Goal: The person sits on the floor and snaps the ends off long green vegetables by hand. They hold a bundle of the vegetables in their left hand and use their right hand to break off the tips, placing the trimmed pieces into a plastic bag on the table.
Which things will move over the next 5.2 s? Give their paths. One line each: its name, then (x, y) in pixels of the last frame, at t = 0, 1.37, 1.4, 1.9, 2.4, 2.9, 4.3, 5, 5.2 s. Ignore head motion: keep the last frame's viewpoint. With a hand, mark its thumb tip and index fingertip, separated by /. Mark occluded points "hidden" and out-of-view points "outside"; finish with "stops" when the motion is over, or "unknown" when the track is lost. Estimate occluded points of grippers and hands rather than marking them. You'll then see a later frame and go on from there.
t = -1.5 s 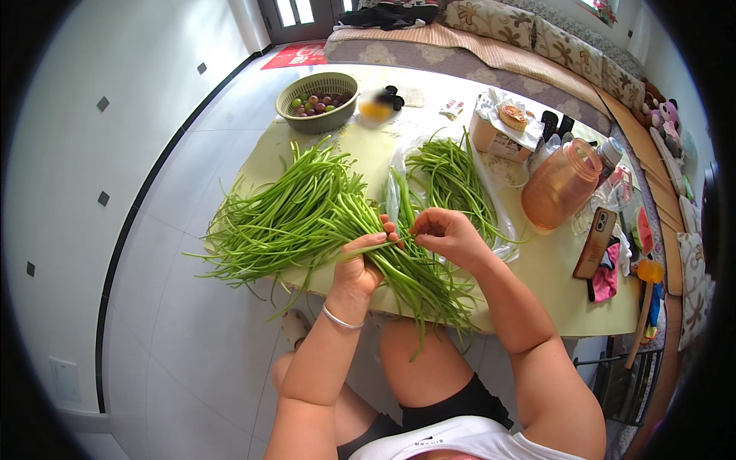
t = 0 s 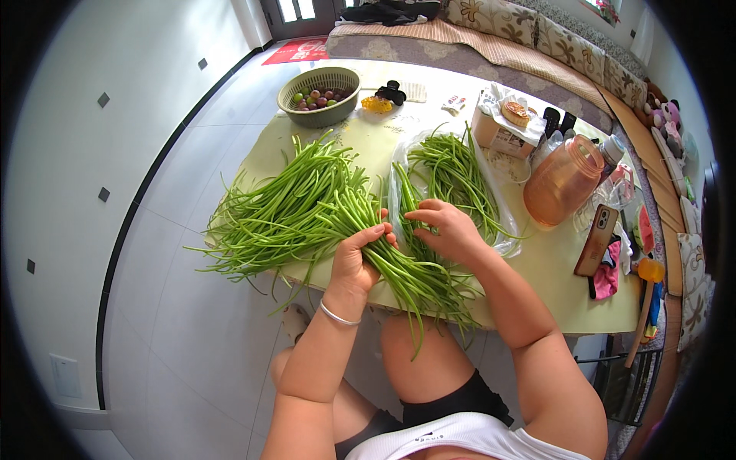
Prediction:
left hand: (378, 228)/(384, 214) (380, 223)/(382, 218) (380, 223)/(382, 218) (380, 223)/(382, 216) (382, 224)/(384, 216) (381, 227)/(384, 218) (384, 223)/(387, 221) (395, 231)/(398, 223) (392, 229)/(397, 223)
right hand: (420, 228)/(415, 213) (425, 223)/(427, 215) (426, 222)/(427, 215) (429, 219)/(425, 205) (424, 220)/(425, 199) (419, 227)/(431, 222) (410, 242)/(415, 237) (410, 233)/(408, 224) (408, 240)/(406, 228)

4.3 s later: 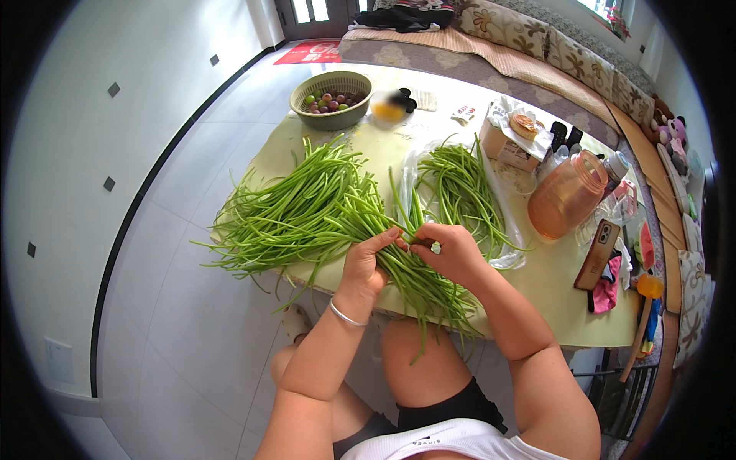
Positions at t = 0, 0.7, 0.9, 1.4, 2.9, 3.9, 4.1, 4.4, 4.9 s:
right hand: (415, 248)/(420, 244) (415, 240)/(414, 231) (413, 246)/(412, 235) (425, 226)/(429, 223) (430, 233)/(442, 234) (429, 219)/(439, 211) (426, 230)/(439, 225) (440, 217)/(448, 218) (425, 233)/(430, 230)

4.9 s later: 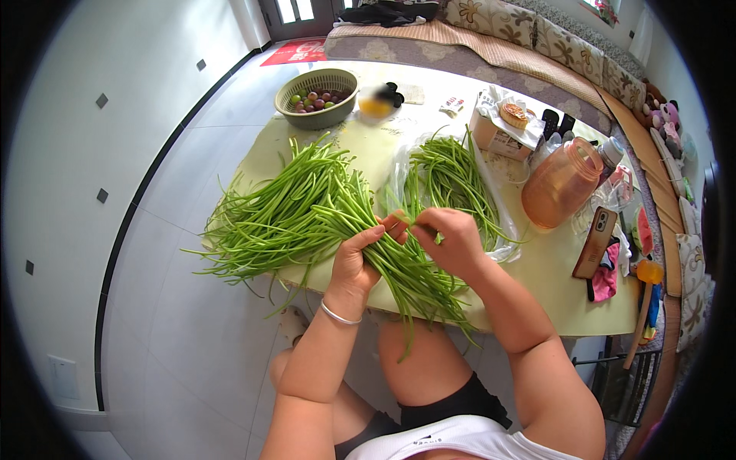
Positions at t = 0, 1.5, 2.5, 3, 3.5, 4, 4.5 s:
bundle of long green garlic scapes: (386, 254) (383, 253) (343, 246) (378, 251) (387, 252) (389, 257) (382, 255)
left hand: (380, 226)/(381, 219) (379, 229)/(382, 218) (319, 216)/(320, 202) (377, 228)/(379, 215) (382, 229)/(387, 216) (388, 236)/(387, 221) (379, 232)/(382, 219)
right hand: (416, 230)/(421, 226) (426, 212)/(436, 211) (423, 214)/(435, 216) (433, 211)/(444, 214) (417, 229)/(430, 226) (400, 248)/(405, 239) (413, 235)/(429, 229)

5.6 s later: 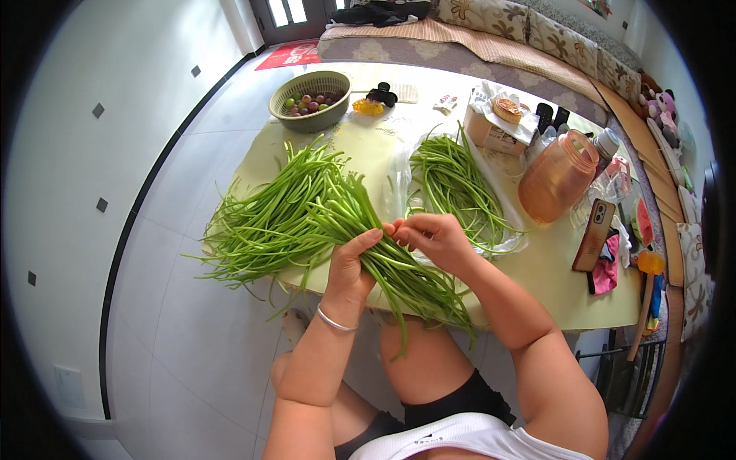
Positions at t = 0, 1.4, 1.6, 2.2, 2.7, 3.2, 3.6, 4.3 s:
bundle of long green garlic scapes: (379, 253) (376, 256) (377, 256) (381, 255) (388, 248) (390, 253) (395, 255) (406, 256)
left hand: (377, 233)/(385, 221) (372, 234)/(374, 226) (373, 234)/(376, 225) (375, 233)/(379, 220) (386, 233)/(386, 217) (392, 237)/(392, 217) (398, 237)/(393, 209) (412, 241)/(411, 220)
right hand: (401, 233)/(403, 237) (409, 242)/(415, 221) (415, 233)/(425, 197) (446, 189)/(448, 177) (401, 234)/(401, 216) (407, 232)/(400, 212) (405, 239)/(396, 204) (415, 226)/(418, 221)

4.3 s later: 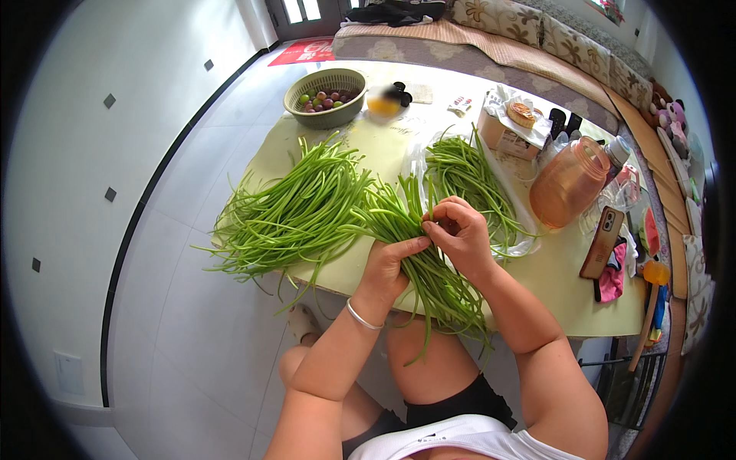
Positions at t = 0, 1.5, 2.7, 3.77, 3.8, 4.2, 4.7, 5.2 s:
bundle of long green garlic scapes: (417, 255) (341, 270) (399, 253) stops
left hand: (424, 240)/(424, 220) (305, 233)/(320, 206) (396, 235)/(406, 226) (397, 227)/(405, 223) (397, 226)/(405, 223) (394, 221)/(401, 224) (396, 226)/(407, 226) (397, 229)/(403, 225)
right hand: (428, 225)/(431, 221) (449, 236)/(460, 233) (476, 186)/(482, 176) (429, 228)/(430, 198) (426, 231)/(426, 202) (426, 240)/(428, 244) (417, 245)/(424, 246) (415, 235)/(429, 242)

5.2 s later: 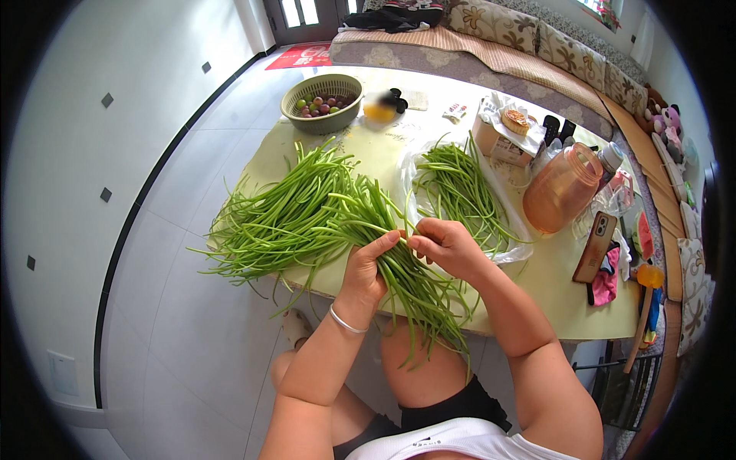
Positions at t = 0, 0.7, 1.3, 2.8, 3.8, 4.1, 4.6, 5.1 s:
bundle of long green garlic scapes: (396, 260) (398, 261) (389, 254) (364, 262) (215, 99) (297, 52) (217, 15) (287, 181)
pale-stemmed garlic scape: (408, 240) (409, 239) (405, 258) hidden hidden hidden hidden hidden
long curved garlic scape: hidden hidden hidden hidden hidden hidden (382, 232) (404, 235)
left hand: (391, 234)/(397, 231) (398, 244)/(402, 233) (381, 226)/(388, 227) (340, 224)/(350, 210) (196, 36)/(192, 38) outside outside (276, 174)/(278, 165)
right hand: (409, 240)/(422, 247) (410, 245)/(424, 241) (409, 266)/(417, 254) (460, 210)/(425, 230) (379, 302)/(365, 271) (368, 296)/(347, 259) (388, 245)/(372, 238) (417, 209)/(405, 224)

